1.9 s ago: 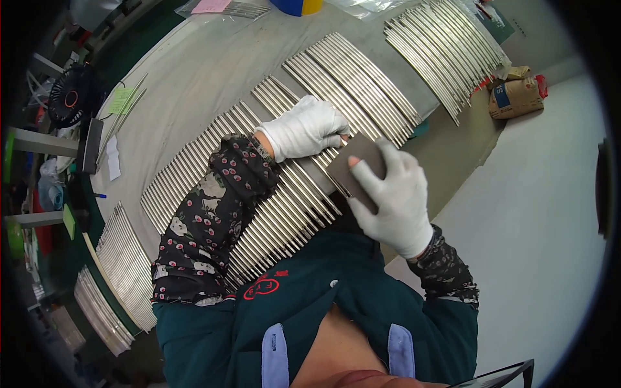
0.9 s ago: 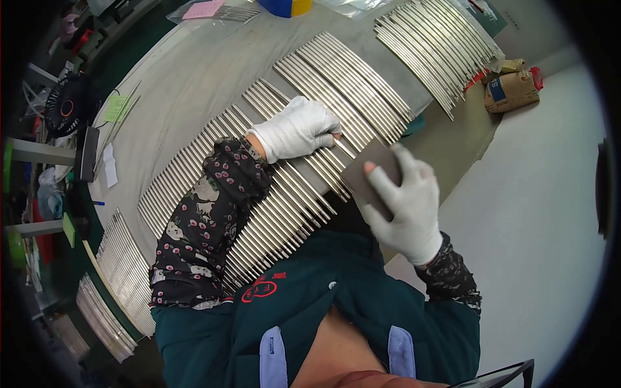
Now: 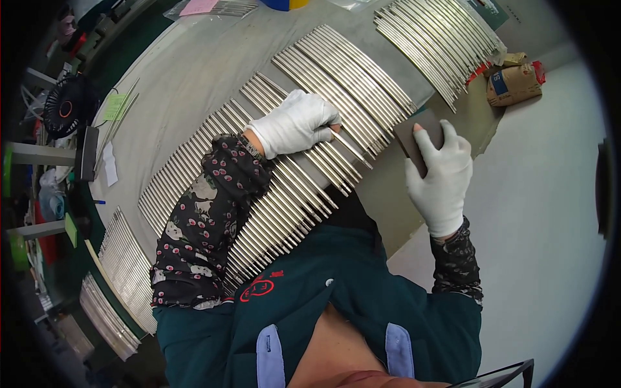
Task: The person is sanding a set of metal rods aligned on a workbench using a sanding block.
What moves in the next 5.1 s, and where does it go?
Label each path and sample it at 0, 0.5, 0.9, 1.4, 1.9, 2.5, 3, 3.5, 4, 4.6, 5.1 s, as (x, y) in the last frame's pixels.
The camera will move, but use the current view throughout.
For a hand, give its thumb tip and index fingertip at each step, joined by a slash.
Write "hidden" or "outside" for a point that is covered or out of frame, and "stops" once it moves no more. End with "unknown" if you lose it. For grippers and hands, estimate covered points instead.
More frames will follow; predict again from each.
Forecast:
dark sanding block: (420, 141) (416, 147) (378, 170) (367, 157) (429, 149) (395, 176) (402, 164) (426, 158) (371, 199) (396, 182) (392, 163)
row of metal rods: (342, 87) (342, 87) (342, 87) (342, 87) (342, 87) (347, 95) (348, 95) (344, 94) (317, 122) (332, 107) (329, 106)
left hand: (333, 139)/(330, 131) (332, 140)/(330, 132) (333, 141)/(332, 133) (331, 138)/(330, 131) (328, 141)/(330, 132) (312, 113)/(323, 74) (320, 121)/(324, 78) (322, 120)/(327, 74) (277, 150)/(284, 104) (303, 131)/(304, 88) (300, 148)/(304, 102)
right hand: (384, 183)/(386, 147) (398, 176)/(406, 140) (385, 192)/(384, 154) (383, 168)/(385, 132) (420, 172)/(431, 137) (390, 201)/(393, 168) (394, 189)/(401, 155) (422, 185)/(422, 150) (370, 227)/(369, 193) (392, 207)/(397, 173) (385, 188)/(389, 154)

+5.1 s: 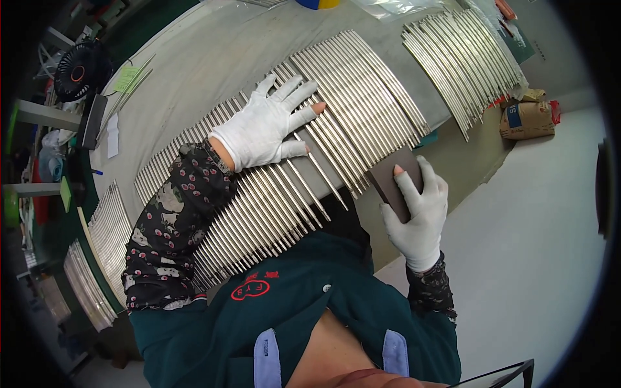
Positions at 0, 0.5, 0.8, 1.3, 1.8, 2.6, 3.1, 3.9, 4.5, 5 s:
dark sanding block: (398, 180) (390, 174) (390, 159) (385, 176) (397, 190) (381, 171) (362, 152) (358, 155) (357, 154) (396, 198)
left hand: (308, 150)/(319, 104) (308, 152)/(320, 104) (308, 155)/(319, 106) (309, 157)/(321, 106) (312, 163)/(329, 114) (308, 166)/(327, 113) unknown
right hand: (386, 205)/(397, 171) (379, 192)/(384, 156) (380, 184)/(386, 147) (385, 198)/(384, 161) (389, 214)/(398, 180) (378, 196)/(381, 161) (359, 178)/(361, 142) (356, 181)/(357, 147) (359, 183)/(359, 148) (387, 224)/(392, 192)

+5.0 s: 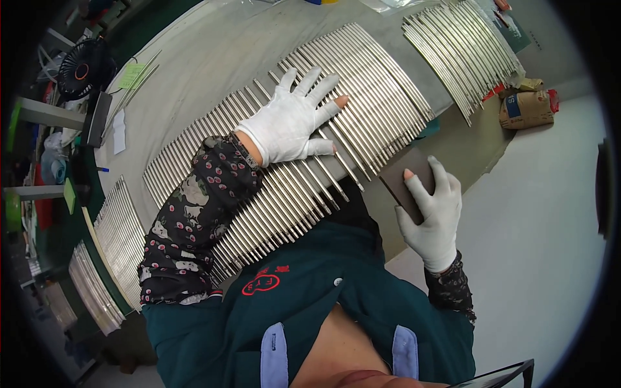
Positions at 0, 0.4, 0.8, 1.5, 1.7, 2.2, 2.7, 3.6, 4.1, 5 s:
dark sanding block: (408, 180) (368, 157) (361, 150) (389, 209) (384, 206) (397, 204) (384, 188) (398, 213) (362, 215) (385, 208)
row of metal rods: (355, 101) (353, 100) (351, 98) (338, 116) (335, 119) (343, 119) (340, 117) stops
left hand: (332, 149)/(341, 97) (315, 159)/(327, 110) (319, 158)/(331, 107) (272, 153)/(285, 100) (288, 144)/(299, 95) (309, 114)/(318, 65) (284, 140)/(295, 96) (287, 138)/(299, 96) (285, 129)/(301, 89) (290, 130)/(301, 90)
right hand: (400, 207)/(403, 174) (364, 183)/(366, 148) (366, 182)/(365, 148) (382, 234)/(386, 202) (382, 232)/(386, 200) (391, 232)/(398, 197) (376, 216)/(382, 180) (390, 235)/(394, 202) (360, 241)/(361, 208) (381, 233)/(383, 199)

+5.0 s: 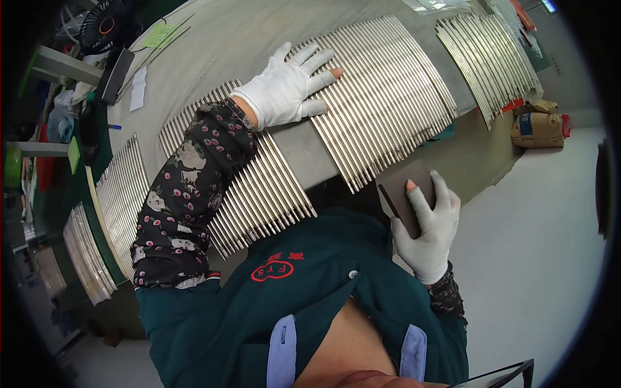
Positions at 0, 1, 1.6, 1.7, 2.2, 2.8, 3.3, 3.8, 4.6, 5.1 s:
dark sanding block: (407, 196) (388, 210) (372, 208) (384, 211) (413, 196) (390, 200) (357, 182) (346, 190) (324, 197) (317, 201)
row of metal rods: (371, 102) (337, 118) (334, 118) (337, 117) (318, 127) (316, 124) stops
left hand: (321, 107)/(337, 71) (294, 112)/(306, 67) (244, 143)/(246, 90) (248, 148)/(254, 98) (206, 154)/(210, 88) (253, 121)/(253, 72) (237, 123)/(236, 82) (239, 122)/(239, 81) unknown
right hand: (398, 221)/(407, 186) (383, 234)/(385, 204) (365, 232)/(371, 200) (376, 233)/(383, 202) (403, 218)/(416, 182) (384, 222)/(389, 184) (356, 206)/(354, 169) (353, 218)/(342, 176) (334, 228)/(317, 185) (325, 242)/(306, 193)

